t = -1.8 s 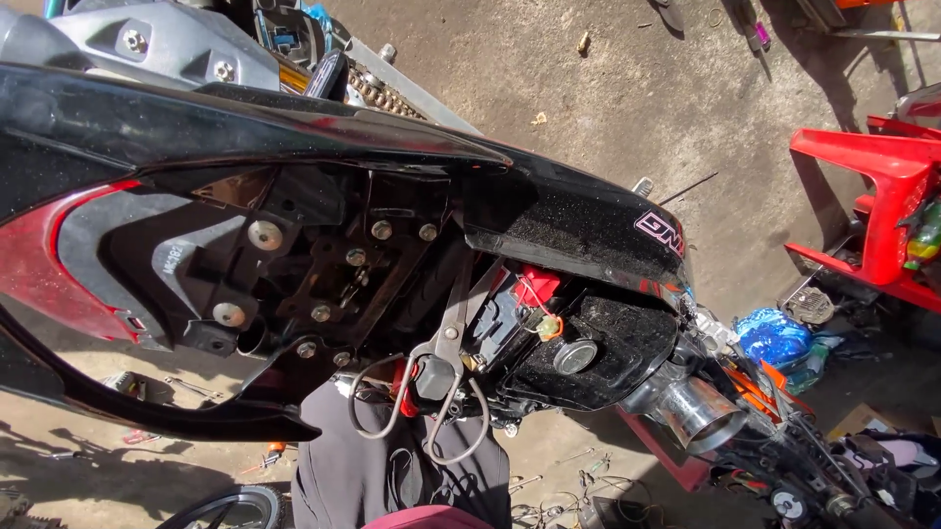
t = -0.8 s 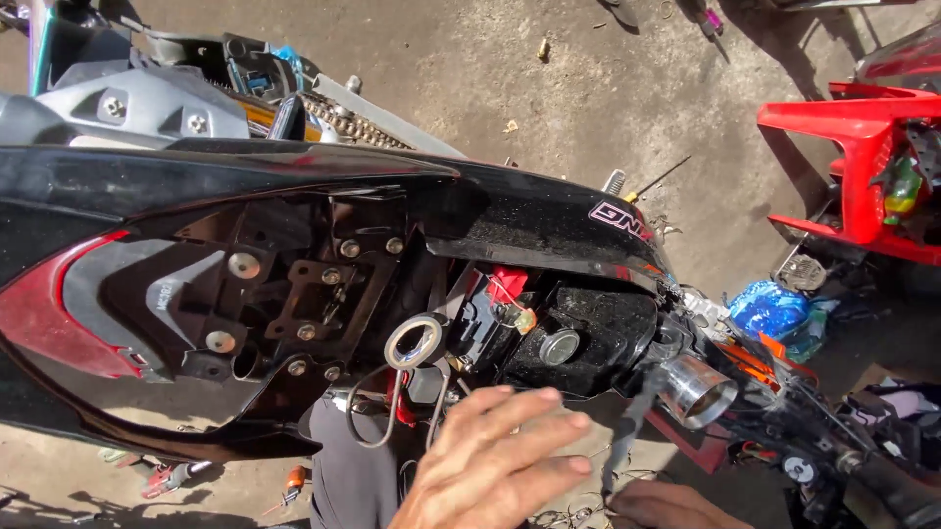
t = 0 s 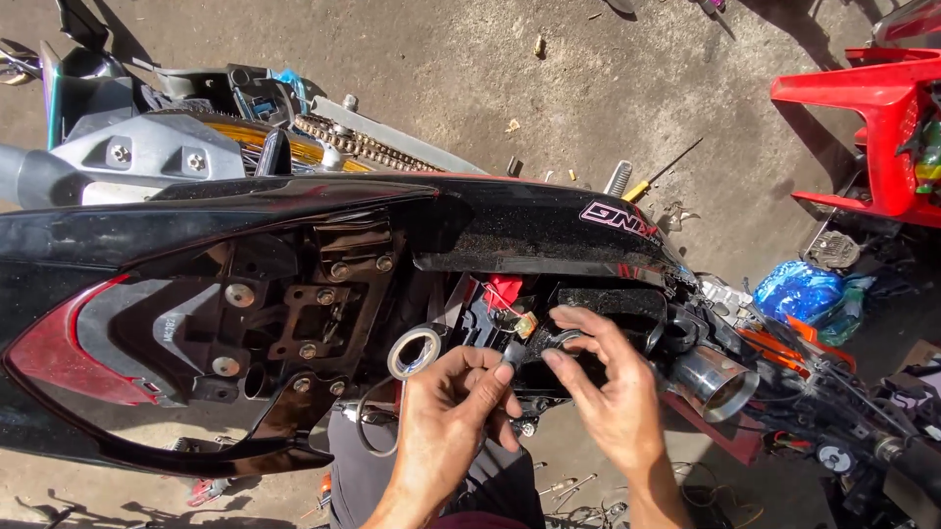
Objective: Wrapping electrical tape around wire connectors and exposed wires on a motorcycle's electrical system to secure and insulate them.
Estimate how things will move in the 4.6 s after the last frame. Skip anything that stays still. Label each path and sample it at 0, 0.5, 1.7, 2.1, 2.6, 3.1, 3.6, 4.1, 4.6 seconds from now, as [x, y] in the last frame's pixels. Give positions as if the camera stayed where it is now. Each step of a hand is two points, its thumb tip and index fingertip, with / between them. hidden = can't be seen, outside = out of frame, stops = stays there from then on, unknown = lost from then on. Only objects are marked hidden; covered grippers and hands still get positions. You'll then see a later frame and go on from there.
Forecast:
strip of black electrical tape: [535, 344] [527, 335] [524, 337] [533, 319] [543, 286] [541, 280] [512, 332] stops
wires with pale plastic connector: [523, 325] [529, 328] [528, 323] [570, 307] [533, 306] [529, 337] [518, 329] [518, 327] [524, 318]
left hand: [506, 363]/[507, 379] [523, 318]/[533, 329] [520, 353]/[519, 357] [537, 316]/[541, 327] [529, 272]/[543, 301] [500, 333]/[507, 299] [514, 341]/[510, 338] [523, 345]/[498, 348] [519, 351]/[505, 337]
right hand: [552, 365]/[562, 312] [536, 339]/[538, 327] [543, 332]/[530, 324] [551, 343]/[544, 325] [543, 326]/[541, 307] [529, 333]/[510, 334] [531, 329]/[510, 339] [527, 336]/[520, 340] [537, 323]/[531, 327]

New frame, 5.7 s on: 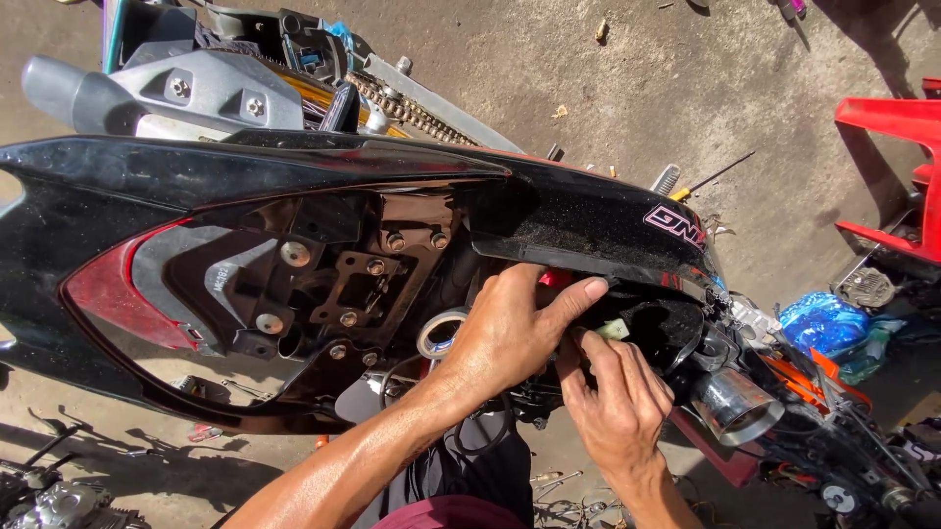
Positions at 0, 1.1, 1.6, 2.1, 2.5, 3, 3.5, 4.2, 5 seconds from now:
strip of black electrical tape: [582, 301] [574, 337] [551, 350] [589, 299] [584, 294] [567, 331] [563, 340] [593, 325] [570, 329]
wires with pale plastic connector: [610, 331] [580, 319] [609, 315] [617, 313] [618, 317] [582, 363] [572, 342] [621, 315] [594, 351]
left hand: [597, 285]/[582, 295] [573, 357]/[554, 376] [556, 343]/[560, 337] [582, 287]/[586, 304] [565, 303]/[564, 258] [567, 342]/[576, 305] [574, 356]/[548, 373] [597, 313]/[581, 332] [571, 341]/[569, 322]
right hand: [585, 340]/[582, 337] [595, 327]/[582, 326] [586, 337]/[580, 323] [583, 335]/[592, 329] [555, 338]/[580, 315] [585, 334]/[563, 333] [582, 341]/[563, 336] [598, 336]/[594, 345] [586, 332]/[565, 336]

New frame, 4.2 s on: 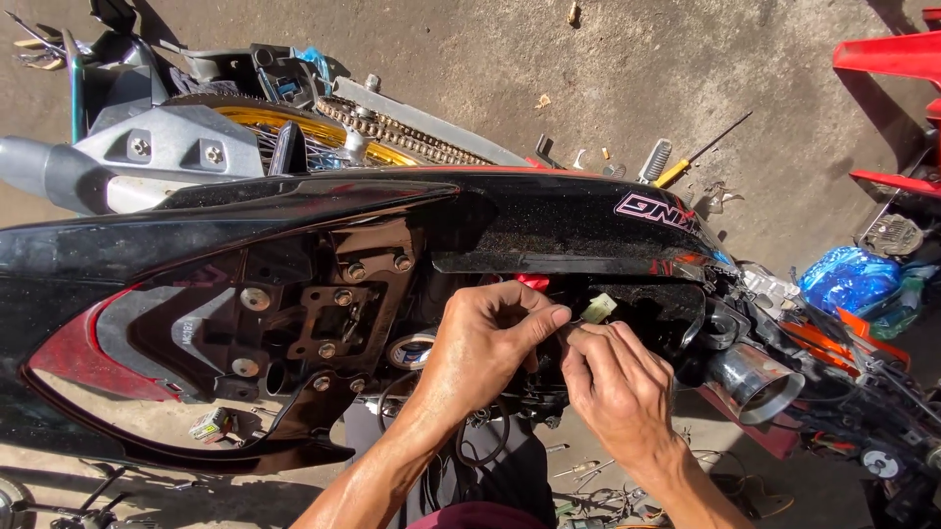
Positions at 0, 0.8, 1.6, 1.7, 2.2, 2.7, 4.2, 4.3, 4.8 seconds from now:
strip of black electrical tape: [566, 323] [546, 329] [539, 340] [537, 337] [576, 321] [559, 301] stops
wires with pale plastic connector: [595, 309] [573, 349] [559, 321] [559, 321] [605, 312] [601, 302] [561, 339] [562, 344] [580, 313]
left hand: [565, 311]/[552, 333] [544, 342]/[545, 322] [543, 355]/[541, 366] [534, 351]/[530, 374] [575, 319]/[559, 333] [535, 315]/[555, 297] [517, 329]/[532, 334] [520, 324]/[537, 326] [519, 322]/[539, 310]
right hand: [576, 333]/[572, 342] [563, 330]/[545, 336] [565, 330]/[558, 334] [566, 330]/[559, 329] [585, 331]/[578, 345] [572, 320]/[569, 314] [561, 303]/[551, 310] [559, 309]/[553, 318] [557, 335]/[557, 328]

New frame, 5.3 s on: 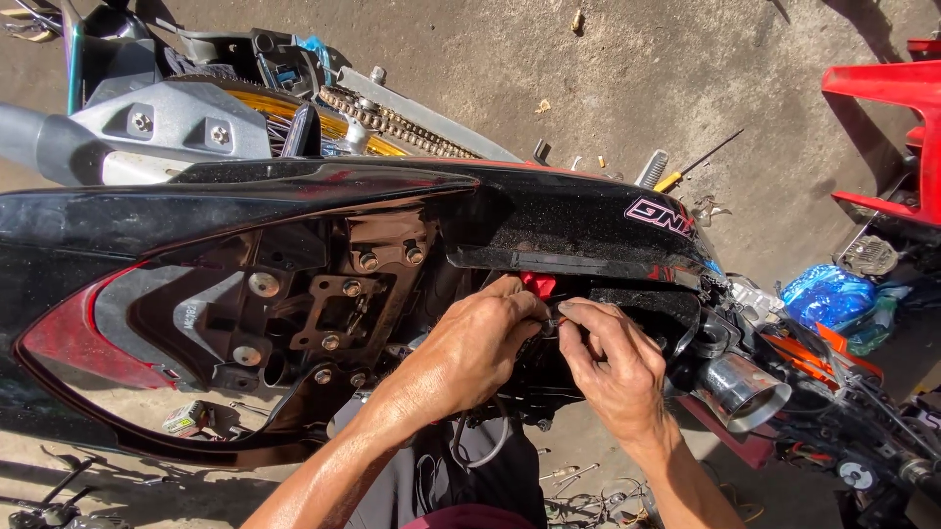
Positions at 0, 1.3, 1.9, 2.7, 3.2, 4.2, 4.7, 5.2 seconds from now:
strip of black electrical tape: [554, 312] [556, 310] [560, 305] [550, 316] [539, 329] [558, 315] [549, 326] [543, 315]
wires with pale plastic connector: [559, 316] [572, 339] [570, 356] [557, 332] [542, 333] [587, 345] [552, 328] [547, 316]
right hand: [568, 320]/[566, 310] [567, 301]/[558, 298] [570, 331]/[589, 291] [570, 312]/[557, 311] [552, 333]/[529, 344] [562, 335]/[569, 322] [560, 333]/[548, 327] [555, 316]/[554, 320]

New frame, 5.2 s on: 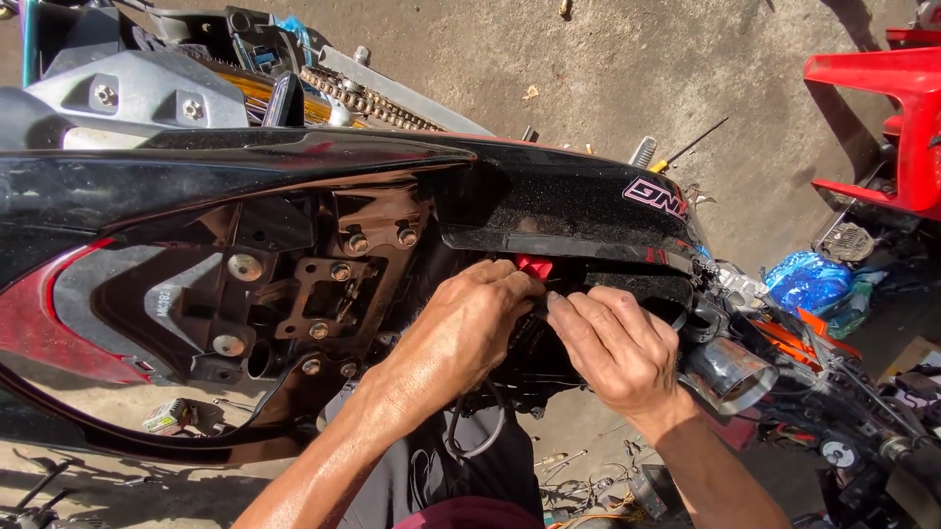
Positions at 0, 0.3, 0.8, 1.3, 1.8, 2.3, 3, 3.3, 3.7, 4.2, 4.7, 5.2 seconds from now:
roll of black electrical tape: [409, 335] [409, 335] [409, 335] hidden hidden hidden [405, 346] [400, 352] [412, 339] [569, 321] [597, 291] [584, 310]
wires with pale plastic connector: [545, 300] [559, 353] [540, 297] [562, 331] [595, 302] [585, 312] [586, 335] [578, 333] [581, 322] [607, 306] [614, 323] [619, 317]
left hand: [531, 301]/[537, 306] [521, 311]/[532, 311] [514, 302]/[526, 298] [512, 307]/[528, 293] [522, 295]/[516, 293] [498, 299]/[512, 268] [413, 393]/[405, 348] [410, 411]/[417, 393] [420, 363]/[401, 345] [573, 345]/[575, 327] [583, 323]/[600, 296] [572, 335]/[582, 310]
right hand: [553, 300]/[552, 304] [555, 304]/[549, 311] [547, 305]/[552, 293] [551, 318]/[543, 306] [605, 306]/[585, 281] [615, 310]/[581, 295] [582, 351]/[591, 324] [574, 352]/[584, 321] [575, 346]/[587, 313] [606, 328]/[614, 294] [607, 345]/[624, 294] [617, 331]/[609, 310]

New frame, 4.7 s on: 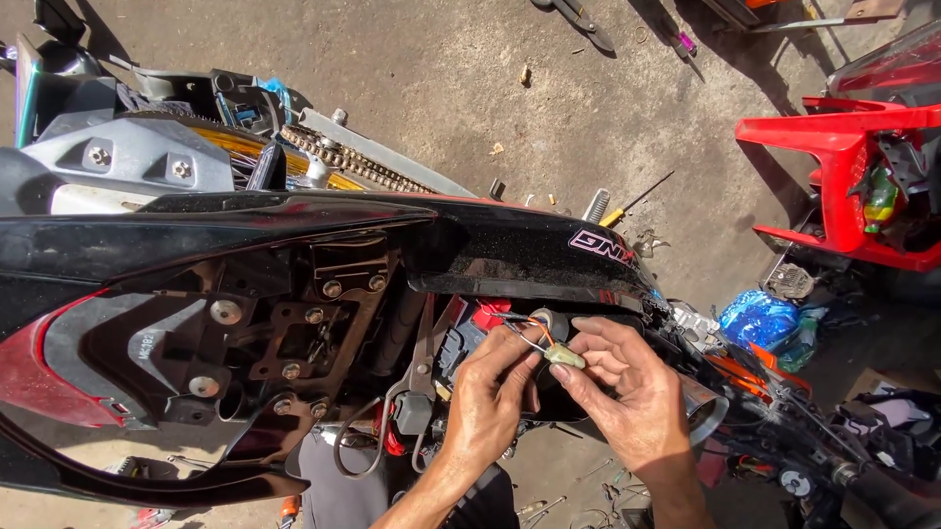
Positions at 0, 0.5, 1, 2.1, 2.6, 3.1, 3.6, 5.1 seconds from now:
roll of black electrical tape: [547, 326] [535, 344] [525, 399] [563, 305] [558, 312] [526, 330] [534, 338] [503, 350]
wires with pale plastic connector: [563, 356] [567, 350] [560, 354] [551, 366] [550, 366] [541, 367] [539, 378] [513, 386]
left hand: [535, 356]/[550, 331] [525, 368]/[534, 344] [519, 445]/[516, 418] [556, 315]/[543, 318] [526, 342]/[534, 340] [519, 386]/[505, 361] [518, 380]/[517, 351] [495, 376]/[494, 383]
right hand: [558, 376]/[571, 328] [565, 363]/[558, 343] [558, 370]/[551, 345] [551, 382]/[558, 368] [552, 388]/[561, 375] [549, 383]/[542, 359] [535, 398]/[547, 372] [523, 355]/[527, 357]

